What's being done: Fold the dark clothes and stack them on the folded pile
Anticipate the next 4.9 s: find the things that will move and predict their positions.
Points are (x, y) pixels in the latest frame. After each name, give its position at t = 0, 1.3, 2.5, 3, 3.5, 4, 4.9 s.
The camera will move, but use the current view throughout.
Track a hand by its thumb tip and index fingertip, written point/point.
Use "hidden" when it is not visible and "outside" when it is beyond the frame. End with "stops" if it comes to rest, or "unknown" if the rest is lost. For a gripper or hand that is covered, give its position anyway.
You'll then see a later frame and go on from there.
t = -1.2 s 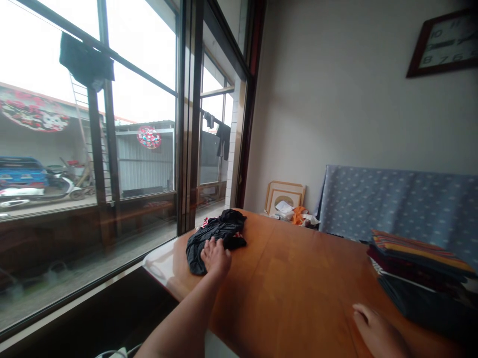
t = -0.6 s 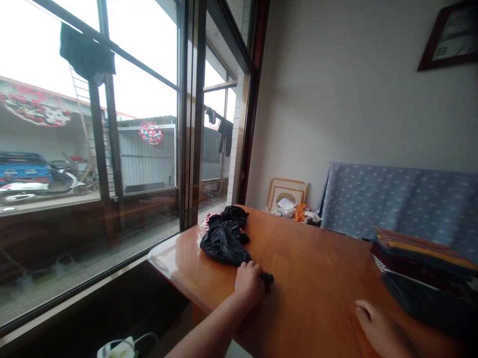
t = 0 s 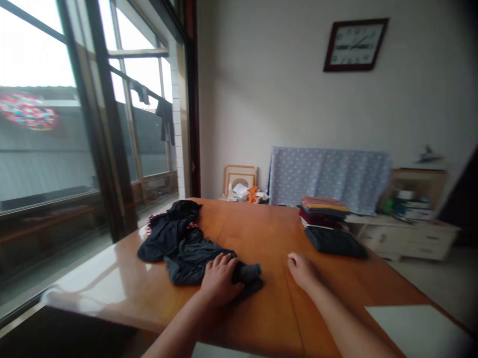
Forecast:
crumpled dark gray garment: (203, 265) (206, 250) stops
folded smooth dark garment: (334, 242) (334, 242) (336, 240) (311, 244) (290, 275) (291, 275) (320, 290)
left hand: (240, 284)/(240, 262) (274, 241)/(271, 242) (272, 242)/(270, 246) (271, 243)/(269, 247) (270, 244)/(270, 251) (283, 261)/(278, 271) (282, 265)/(272, 263)
right hand: (293, 262)/(288, 261) (294, 258)/(290, 259) (311, 238)/(320, 230) (310, 254)/(306, 250) (315, 298)/(308, 282) (311, 272)/(308, 273) (385, 308)/(377, 303)

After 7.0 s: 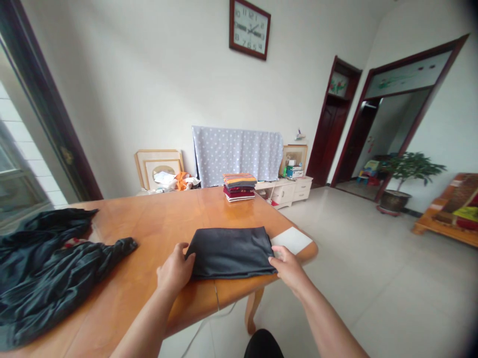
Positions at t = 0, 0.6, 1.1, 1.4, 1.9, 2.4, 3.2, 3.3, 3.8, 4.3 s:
folded smooth dark garment: (231, 252) (218, 255) (219, 254) (212, 259) (204, 274) (198, 269) (200, 262) stops
left hand: (193, 252)/(188, 246) (244, 291)/(249, 270) (242, 278)/(246, 278) (210, 289)/(219, 283) (186, 326)/(207, 302) (176, 307)/(182, 309) (173, 270)/(169, 273) (171, 270)/(165, 265) (182, 299)/(189, 272) (178, 296)/(183, 268)

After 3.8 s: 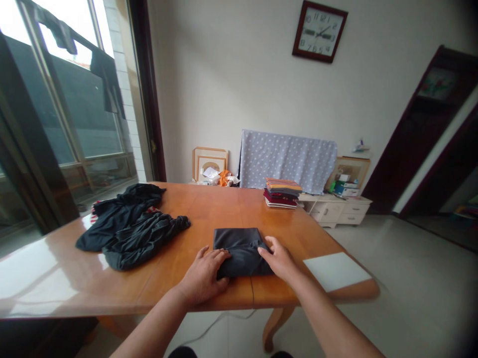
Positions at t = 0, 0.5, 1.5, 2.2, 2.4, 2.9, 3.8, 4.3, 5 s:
left hand: (225, 280)/(232, 258) (222, 276)/(228, 253) (223, 233)/(219, 239) (245, 247)/(246, 236) (244, 249)/(246, 236) (245, 250)/(241, 235) (199, 252)/(195, 243) (205, 258)/(203, 250) (226, 254)/(226, 238)
right hand: (262, 251)/(264, 238) (271, 269)/(257, 250) (267, 239)/(267, 237) (266, 235)/(266, 233) (246, 244)/(245, 232) (249, 251)/(252, 237) (280, 258)/(280, 250) (277, 263)/(280, 252) (272, 261)/(270, 258)

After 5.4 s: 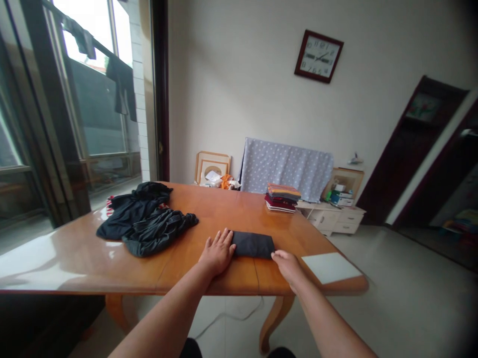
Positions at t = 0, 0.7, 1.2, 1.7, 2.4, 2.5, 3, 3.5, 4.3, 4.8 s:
folded smooth dark garment: (249, 245) (250, 245) (246, 244) (246, 244) (247, 248) (249, 251) (253, 256) (251, 252) (254, 261) (254, 259)
left hand: (235, 247)/(233, 234) (236, 245)/(233, 232) (244, 238)/(245, 230) (245, 241)/(245, 232) (235, 241)/(230, 246) (235, 244)/(230, 253) (240, 255)/(239, 257) (243, 260)/(242, 249) (248, 263)/(240, 256) (247, 263)/(240, 259)
right hand: (273, 253)/(270, 258) (280, 246)/(276, 245) (250, 235)/(250, 228) (250, 240)/(251, 231) (278, 251)/(277, 245) (278, 250)/(277, 245) (268, 251)/(267, 243) (253, 256)/(252, 245) (249, 238)/(240, 238) (248, 235)/(244, 237)

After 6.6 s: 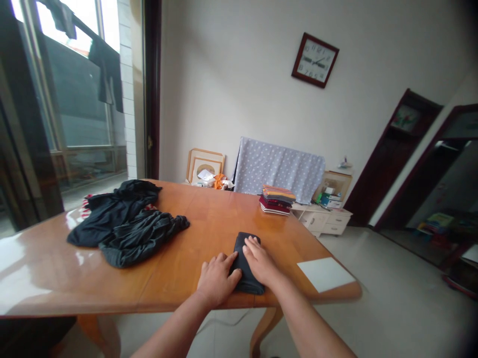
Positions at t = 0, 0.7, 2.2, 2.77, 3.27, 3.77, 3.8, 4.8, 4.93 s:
folded smooth dark garment: (247, 264) (246, 260) (250, 261) (250, 261) (251, 261) (261, 265) (261, 266) (237, 260) (235, 260)
left hand: (238, 269)/(239, 255) (237, 269)/(238, 255) (226, 259)/(229, 252) (229, 259)/(231, 256) (244, 261)/(241, 262) (243, 255)/(239, 257) (241, 256)/(236, 259) (209, 258)/(206, 247) (216, 261)/(216, 252)
right hand: (245, 248)/(246, 239) (243, 256)/(245, 243) (289, 263)/(274, 254) (289, 264)/(274, 254) (275, 263)/(269, 254) (287, 257)/(284, 252) (286, 258)/(285, 252) (269, 255)/(268, 247) (252, 259)/(257, 245)

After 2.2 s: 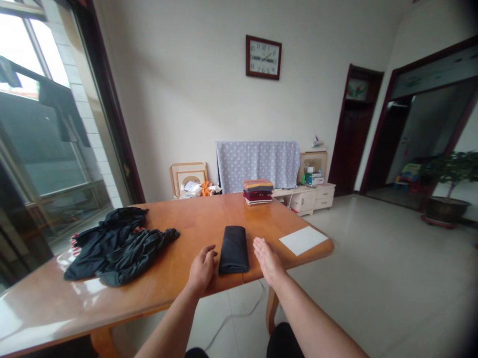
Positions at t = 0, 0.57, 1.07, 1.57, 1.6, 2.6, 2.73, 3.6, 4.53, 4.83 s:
folded smooth dark garment: (234, 249) (234, 249) (235, 249) (245, 250) (245, 250) (224, 252) (222, 252) (234, 250) stops
left hand: (212, 253)/(216, 247) (214, 252)/(218, 250) (226, 249)/(226, 252) (225, 245)/(225, 249) (224, 247)/(223, 250) (198, 256)/(194, 249) (203, 257)/(203, 250) (213, 260)/(214, 258) (241, 243)/(243, 239) (242, 247)/(240, 241)
right hand: (264, 240)/(255, 237) (264, 241)/(254, 238) (253, 243)/(250, 239) (260, 236)/(261, 233) (260, 237)/(262, 233) (248, 239)/(247, 233) (232, 246)/(237, 234) (269, 238)/(269, 235) (268, 238)/(267, 238) (267, 243)/(270, 238)

